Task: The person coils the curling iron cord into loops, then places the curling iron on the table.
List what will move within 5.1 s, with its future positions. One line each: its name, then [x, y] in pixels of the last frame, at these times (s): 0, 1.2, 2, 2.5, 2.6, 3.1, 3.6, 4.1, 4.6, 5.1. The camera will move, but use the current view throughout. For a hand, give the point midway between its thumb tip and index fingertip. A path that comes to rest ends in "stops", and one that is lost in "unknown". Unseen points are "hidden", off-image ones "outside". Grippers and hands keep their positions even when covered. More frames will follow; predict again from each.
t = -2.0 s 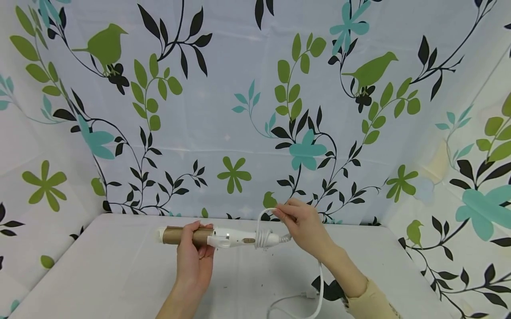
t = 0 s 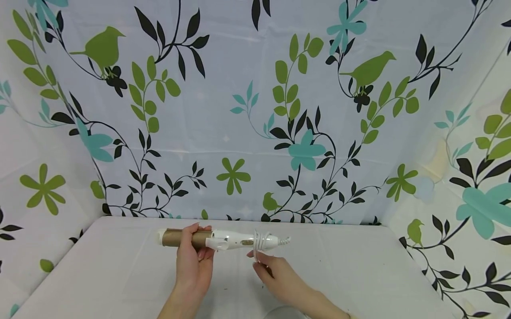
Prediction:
right hand: [246, 261] [239, 292] [235, 305] [236, 294] [236, 293] [248, 273] [257, 240] [263, 218] [266, 213] [263, 225]

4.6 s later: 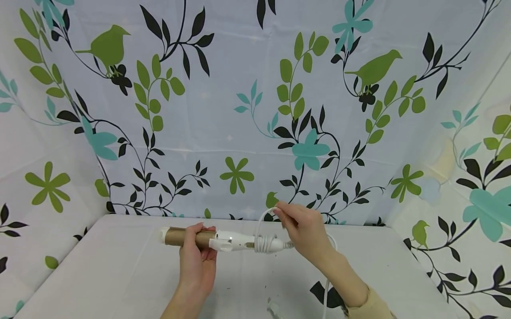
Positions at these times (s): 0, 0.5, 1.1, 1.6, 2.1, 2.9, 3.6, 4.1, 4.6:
right hand: [269, 212] [266, 225] [253, 244] [256, 256] [256, 257] [236, 278] [229, 299] [228, 306] unknown

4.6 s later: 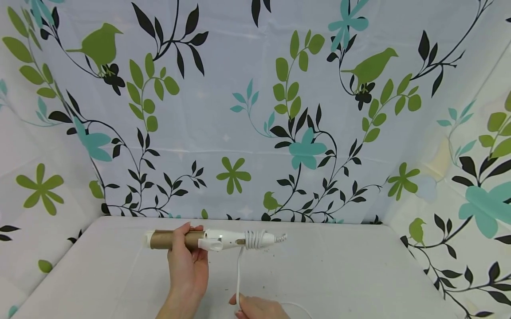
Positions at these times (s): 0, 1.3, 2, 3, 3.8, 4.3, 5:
white and gold curling iron with cord: [215, 239] [215, 239] [222, 244] [235, 255] [239, 260] [232, 252] [209, 239]
left hand: [187, 221] [187, 222] [192, 223] [209, 228] [214, 230] [205, 227] [181, 221]

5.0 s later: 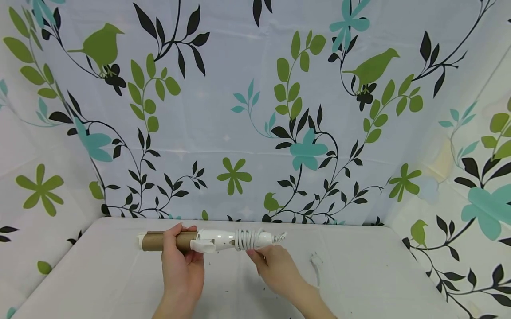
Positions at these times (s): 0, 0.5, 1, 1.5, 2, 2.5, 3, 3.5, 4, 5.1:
white and gold curling iron with cord: [209, 240] [200, 234] [201, 234] [207, 236] [220, 242] [232, 250] [237, 255] [236, 254] [240, 259] [228, 245]
left hand: [181, 221] [169, 220] [169, 220] [175, 222] [191, 226] [202, 232] [208, 233] [207, 232] [211, 231] [198, 228]
right hand: [245, 256] [240, 261] [253, 265] [259, 254] [258, 250] [265, 242] [268, 239] [272, 236] [269, 241] unknown

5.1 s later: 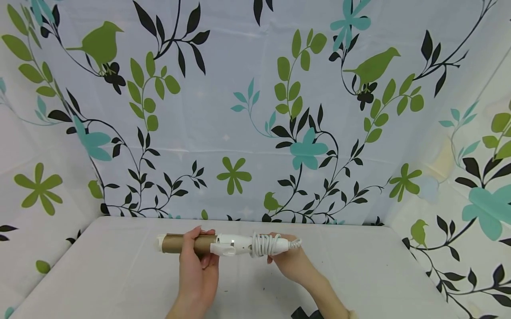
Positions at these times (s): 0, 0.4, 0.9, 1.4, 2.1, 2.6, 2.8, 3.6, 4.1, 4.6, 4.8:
white and gold curling iron with cord: [228, 245] [218, 239] [216, 238] [218, 239] [229, 247] [233, 247] [236, 249] [239, 247] [246, 244] [252, 247] [254, 251]
left hand: [198, 228] [190, 224] [188, 223] [188, 223] [199, 226] [201, 228] [202, 228] [210, 229] [218, 229] [225, 232] [227, 233]

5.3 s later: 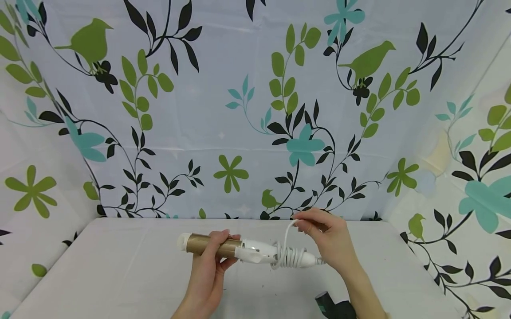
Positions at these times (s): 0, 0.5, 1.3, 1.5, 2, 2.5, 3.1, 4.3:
white and gold curling iron with cord: [252, 252] [257, 260] [253, 251] [243, 242] [234, 235] [227, 233] [229, 234] [242, 244]
left hand: [225, 232] [229, 234] [222, 230] [214, 228] [204, 223] [197, 222] [201, 222] [214, 227]
right hand: [291, 221] [285, 228] [267, 235] [261, 242] [246, 252] [249, 269] [265, 284] [277, 249]

